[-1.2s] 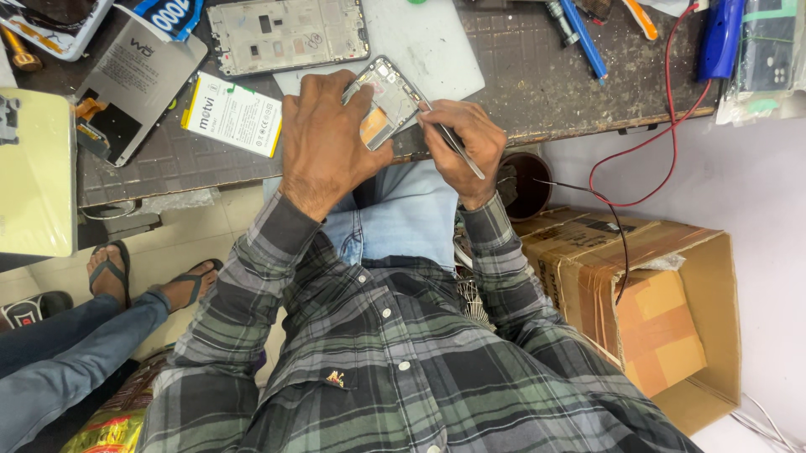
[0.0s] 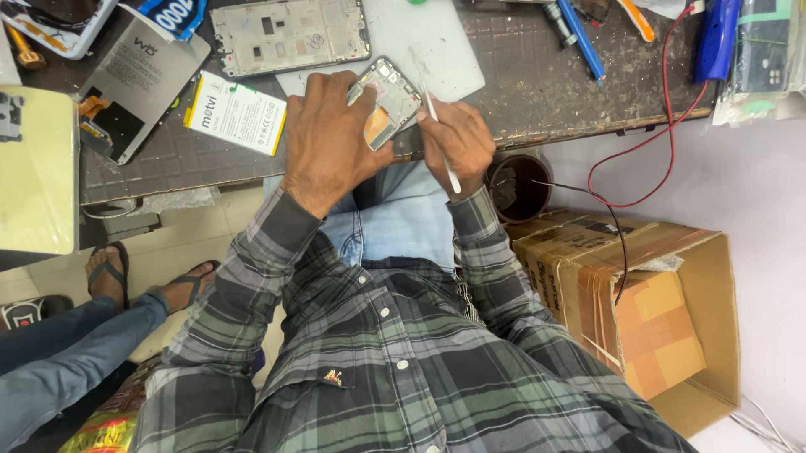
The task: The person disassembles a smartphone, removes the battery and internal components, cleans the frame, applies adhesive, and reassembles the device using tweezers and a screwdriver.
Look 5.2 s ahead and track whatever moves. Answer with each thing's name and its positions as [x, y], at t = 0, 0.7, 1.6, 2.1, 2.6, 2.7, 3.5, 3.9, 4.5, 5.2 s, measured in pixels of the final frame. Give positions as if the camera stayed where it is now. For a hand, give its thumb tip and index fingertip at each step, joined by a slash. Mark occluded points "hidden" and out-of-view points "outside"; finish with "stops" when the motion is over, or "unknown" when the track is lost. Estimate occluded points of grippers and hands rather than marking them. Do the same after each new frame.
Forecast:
metal tweezers: [443, 146] [452, 141] [460, 126] [443, 135] [436, 140] [444, 145] [460, 121] [460, 120] [455, 123] [453, 123]
left hand: [387, 147]/[369, 91] [398, 144]/[363, 97] [391, 149]/[365, 97] [402, 146]/[369, 101] stops
right hand: [424, 120]/[422, 114] [421, 119]/[426, 110] [422, 109]/[426, 104] [418, 109]/[417, 105] [418, 113]/[417, 108] [418, 113]/[418, 107] [427, 106]/[438, 101] [425, 106]/[431, 99] stops

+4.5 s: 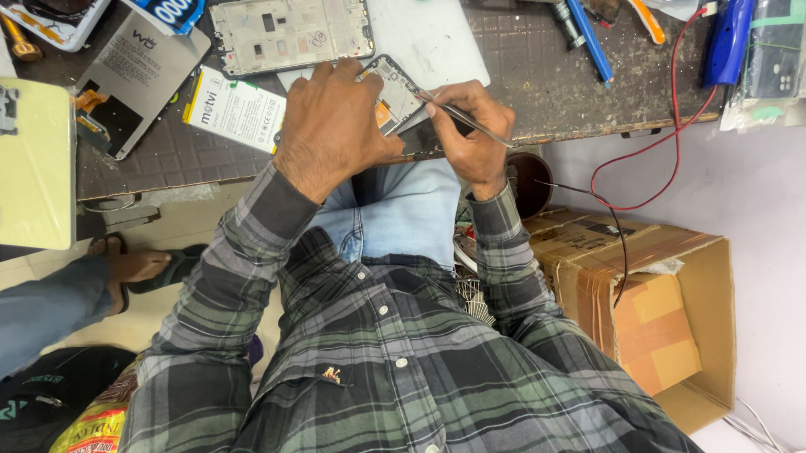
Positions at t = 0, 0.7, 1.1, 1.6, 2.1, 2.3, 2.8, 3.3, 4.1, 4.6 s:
metal tweezers: [463, 120] [462, 120] [465, 121] [455, 121] [477, 124] [507, 126] [519, 114] [515, 111] [529, 123] [593, 112]
phone frame with orange flex cable: [378, 106] [380, 106] [382, 108] [384, 107] [379, 105] [377, 101] [353, 97] [355, 110] [341, 103] [341, 103]
left hand: [391, 141]/[366, 97] [408, 142]/[371, 98] [409, 140]/[373, 100] [398, 143]/[374, 102] [398, 142]/[374, 96] [401, 140]/[379, 76] [374, 135]/[379, 63] [383, 146]/[382, 79] [366, 138]/[353, 75] [269, 178]/[242, 158]
right hand: [432, 103]/[439, 97] [431, 103]/[439, 98] [433, 102]/[441, 99] [428, 102]/[430, 99] [438, 105]/[444, 96] [472, 108]/[480, 96] [476, 109]/[490, 100] [475, 107]/[479, 97] [520, 101]/[498, 126] [554, 104]/[543, 89]

